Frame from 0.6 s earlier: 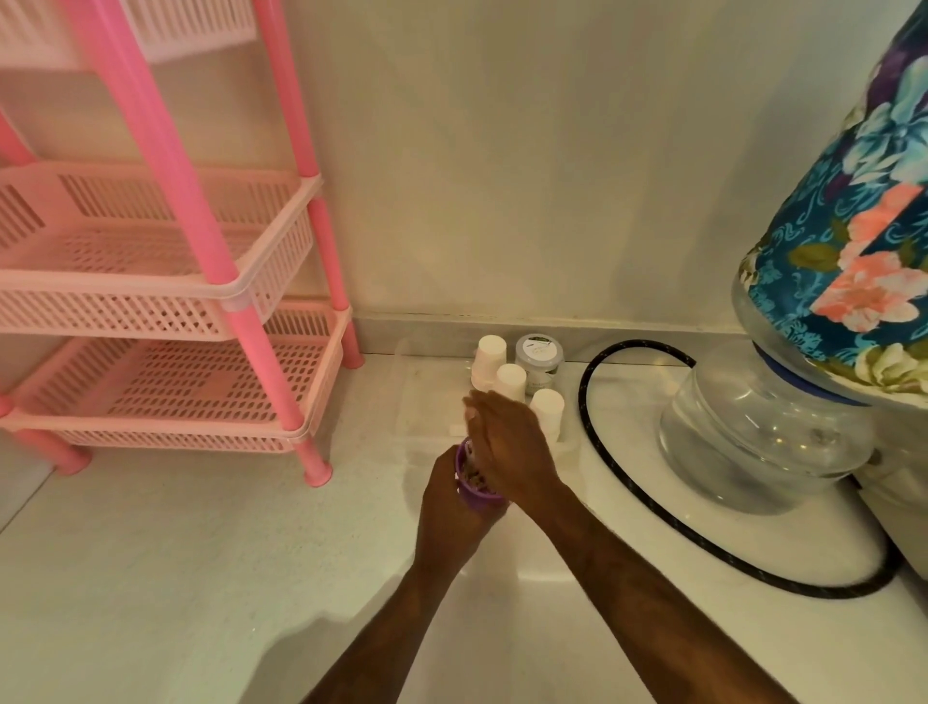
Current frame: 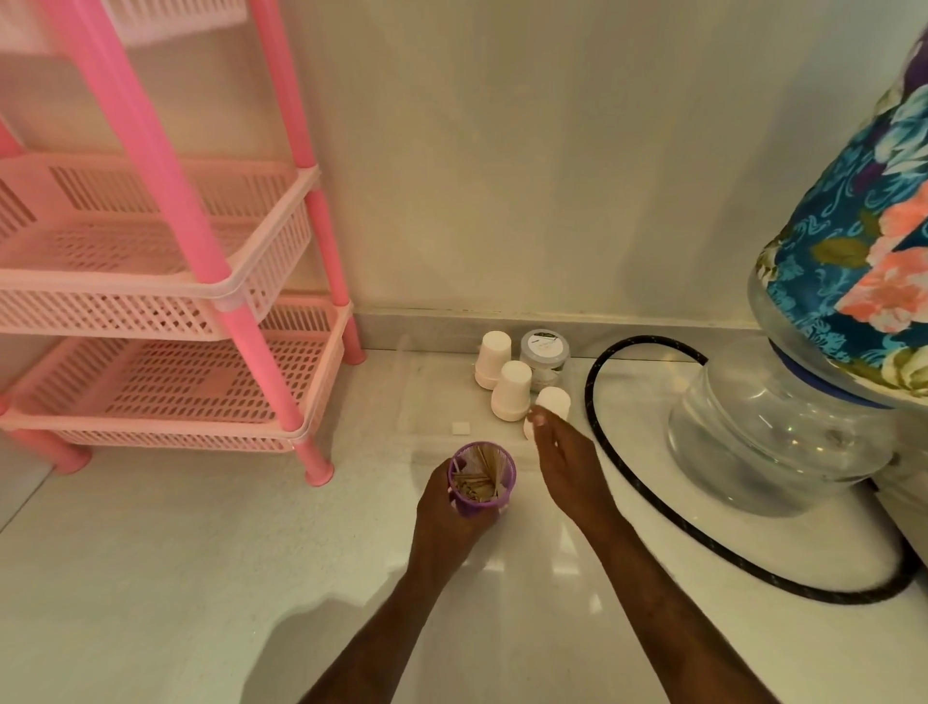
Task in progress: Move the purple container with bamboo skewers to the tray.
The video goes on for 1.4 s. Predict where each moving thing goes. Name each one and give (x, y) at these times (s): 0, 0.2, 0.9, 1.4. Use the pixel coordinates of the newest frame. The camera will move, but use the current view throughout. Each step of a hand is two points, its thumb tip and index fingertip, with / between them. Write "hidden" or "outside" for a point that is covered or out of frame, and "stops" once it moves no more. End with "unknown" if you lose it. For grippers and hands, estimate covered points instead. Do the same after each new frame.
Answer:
purple cup with bamboo skewers: (481, 478) (472, 432) (433, 352) (431, 351)
left hand: (509, 502)/(465, 454) (488, 462)/(449, 411) (439, 376)/(422, 346) (444, 356)/(426, 342)
right hand: (535, 423)/(525, 420) (511, 406)/(494, 414) (459, 347)/(448, 353) (445, 348)/(438, 359)

